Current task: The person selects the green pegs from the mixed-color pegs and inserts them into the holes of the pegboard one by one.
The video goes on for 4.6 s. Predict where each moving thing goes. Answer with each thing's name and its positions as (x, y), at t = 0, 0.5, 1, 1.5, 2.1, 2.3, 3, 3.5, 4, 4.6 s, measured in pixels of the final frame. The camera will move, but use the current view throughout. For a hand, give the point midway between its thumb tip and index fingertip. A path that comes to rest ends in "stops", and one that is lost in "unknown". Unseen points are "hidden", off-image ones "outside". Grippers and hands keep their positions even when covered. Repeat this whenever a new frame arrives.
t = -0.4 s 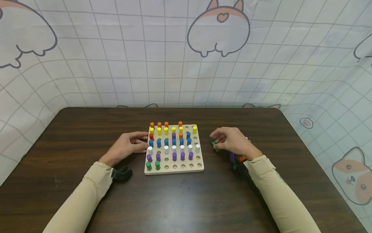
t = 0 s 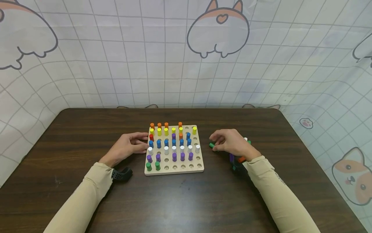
green cylindrical peg: (213, 146) (211, 147) (210, 148) (210, 144) (211, 138) (213, 134) (212, 129) (202, 135) (185, 146) (179, 148)
right hand: (210, 143) (208, 145) (208, 147) (208, 144) (210, 138) (211, 134) (210, 129) (199, 136) (185, 147) (178, 149)

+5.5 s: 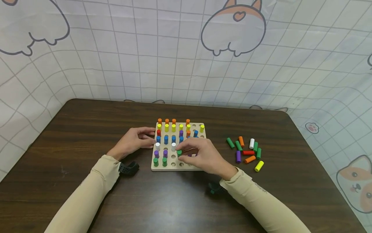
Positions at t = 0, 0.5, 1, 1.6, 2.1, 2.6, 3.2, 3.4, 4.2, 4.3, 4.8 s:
green cylindrical peg: (180, 153) (175, 157) (172, 160) stops
right hand: (178, 153) (174, 157) (171, 160) (170, 161) (171, 161) (173, 160) (184, 156) (190, 154) (209, 142) (210, 141) (217, 137)

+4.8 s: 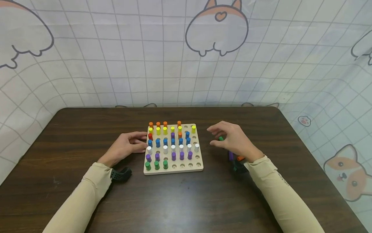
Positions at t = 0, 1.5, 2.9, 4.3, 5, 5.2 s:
green cylindrical peg: (221, 140) (218, 143) (212, 145) (199, 139) (187, 147) (186, 148)
right hand: (208, 137) (215, 141) (210, 144) (198, 139) (188, 147) (186, 149)

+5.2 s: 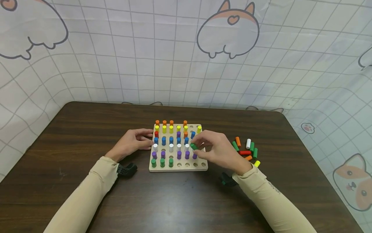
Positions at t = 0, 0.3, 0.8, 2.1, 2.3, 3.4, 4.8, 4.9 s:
green cylindrical peg: (194, 147) (192, 149) (189, 151) (182, 158) (180, 158) (179, 162) stops
right hand: (193, 148) (191, 149) (189, 151) (181, 158) (180, 158) (178, 161) (188, 155) (190, 154)

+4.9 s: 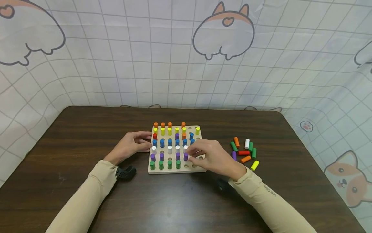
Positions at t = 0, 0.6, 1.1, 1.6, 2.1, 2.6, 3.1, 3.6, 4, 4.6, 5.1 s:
green cylindrical peg: (234, 147) (234, 147) (234, 147) (234, 147) (234, 147) (234, 147) (234, 146) (234, 145) (230, 145) (226, 145) (224, 147)
right hand: (188, 156) (201, 149) (214, 140) (221, 138) (228, 140) (230, 141) (231, 141) (231, 141) (228, 143) (224, 144) (220, 146)

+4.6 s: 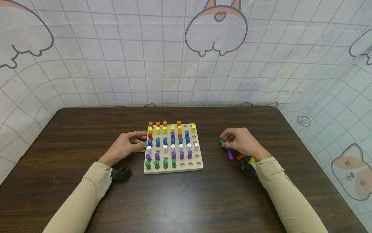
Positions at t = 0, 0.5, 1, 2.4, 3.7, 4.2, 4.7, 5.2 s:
green cylindrical peg: (222, 142) (219, 144) (218, 145) (205, 145) (187, 148) (183, 150) (182, 154) (180, 158)
right hand: (220, 142) (216, 144) (214, 144) (203, 145) (186, 148) (183, 151) (181, 155) (180, 158)

